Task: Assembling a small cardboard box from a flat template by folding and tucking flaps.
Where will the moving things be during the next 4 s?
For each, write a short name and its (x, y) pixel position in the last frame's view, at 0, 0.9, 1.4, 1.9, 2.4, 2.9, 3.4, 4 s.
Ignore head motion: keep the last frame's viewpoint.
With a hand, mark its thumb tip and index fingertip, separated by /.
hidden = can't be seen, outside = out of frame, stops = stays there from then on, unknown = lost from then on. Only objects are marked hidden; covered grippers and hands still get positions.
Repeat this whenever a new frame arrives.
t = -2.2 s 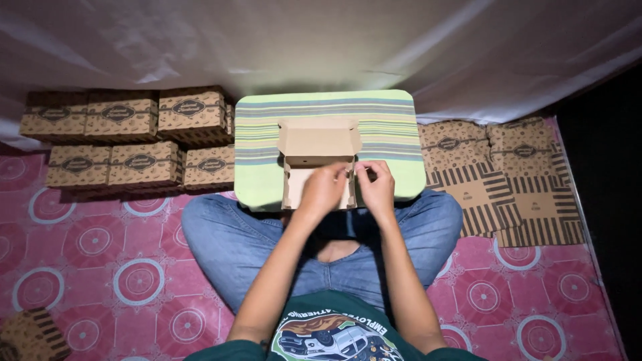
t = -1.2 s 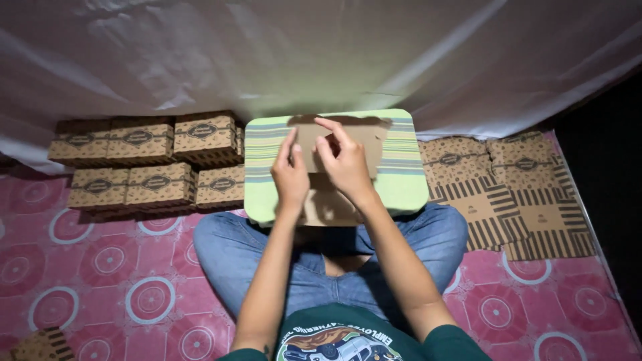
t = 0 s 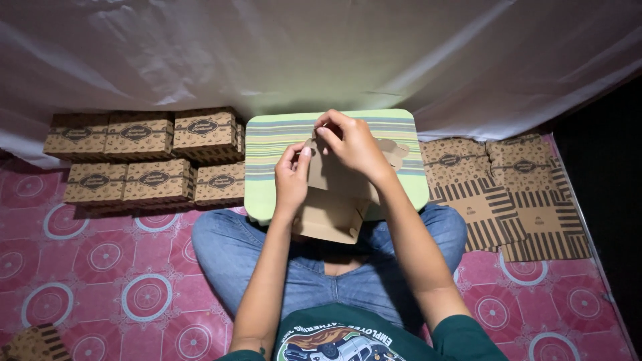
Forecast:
left hand: (307, 150)/(311, 143) (311, 150)/(312, 146) (310, 152)/(311, 146) (313, 153)/(315, 149) (317, 154)/(318, 150) stops
right hand: (321, 134)/(315, 130) (315, 152)/(320, 146) (320, 155)/(321, 151) (322, 157)/(323, 154) (323, 157)/(321, 152) (325, 159)/(325, 157) stops

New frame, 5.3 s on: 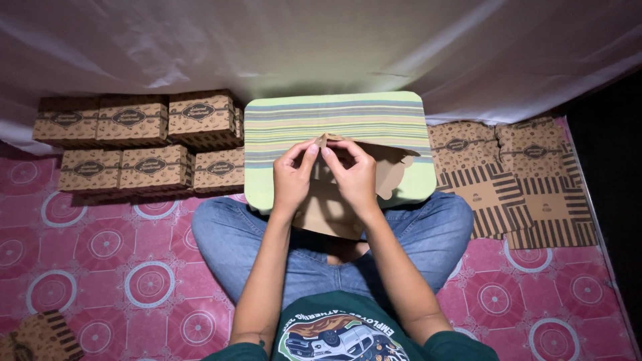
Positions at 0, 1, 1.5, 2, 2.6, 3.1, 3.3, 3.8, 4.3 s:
left hand: (316, 147)/(320, 141) (319, 148)/(323, 142) (319, 144)/(316, 133) (293, 141)/(291, 132) (351, 168)/(349, 166) (346, 173)/(347, 178) (340, 175)/(339, 184) (342, 168)/(345, 178) (352, 173)/(354, 166)
right hand: (322, 152)/(325, 145) (322, 153)/(327, 148) (325, 149)/(321, 144) (382, 164)/(406, 150) (376, 174)/(375, 171) (361, 179)/(360, 175) (356, 183)/(356, 179) (363, 181)/(364, 183) (364, 171)/(368, 171)

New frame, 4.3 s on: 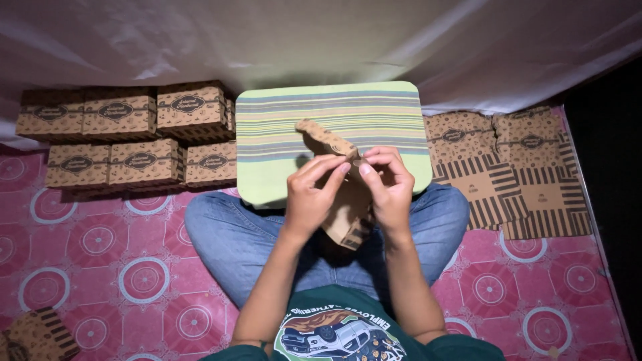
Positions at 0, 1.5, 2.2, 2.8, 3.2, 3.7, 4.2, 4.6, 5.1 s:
small brown printed cardboard box: (340, 191) (339, 187) (333, 182) (337, 161) (330, 135) (329, 143) stops
left hand: (347, 166)/(349, 160) (353, 175)/(354, 173) (344, 178)/(346, 172) (291, 125)/(298, 107) (291, 109)/(295, 84) (297, 167)/(303, 145) (296, 171)/(303, 151) (296, 173)/(303, 154) (296, 175)/(304, 158)
right hand: (360, 165)/(363, 164) (357, 182)/(358, 175) (370, 165)/(372, 155) (385, 120)/(380, 107) (377, 106)/(372, 84) (366, 165)/(356, 149) (363, 172)/(356, 155) (363, 175)/(354, 158) (363, 174)/(355, 161)

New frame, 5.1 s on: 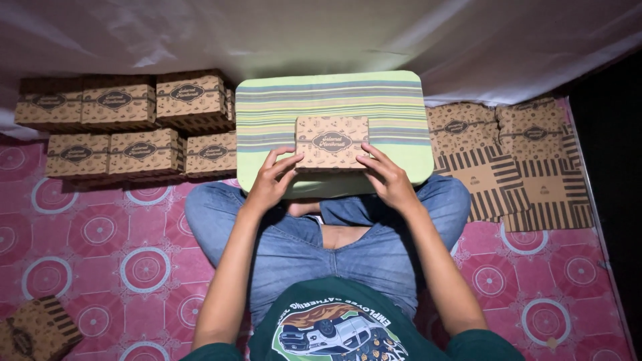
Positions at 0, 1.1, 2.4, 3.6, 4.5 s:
small brown printed cardboard box: (331, 143) (315, 142) (211, 148) (215, 141) (215, 141)
left hand: (295, 171)/(303, 154) (306, 172)/(272, 156) (204, 157)/(203, 172) (263, 159)/(246, 153) (281, 168)/(275, 157)
right hand: (364, 170)/(356, 157) (350, 170)/(359, 151) (354, 179)/(350, 166) (452, 170)/(470, 162) (482, 185)/(521, 174)

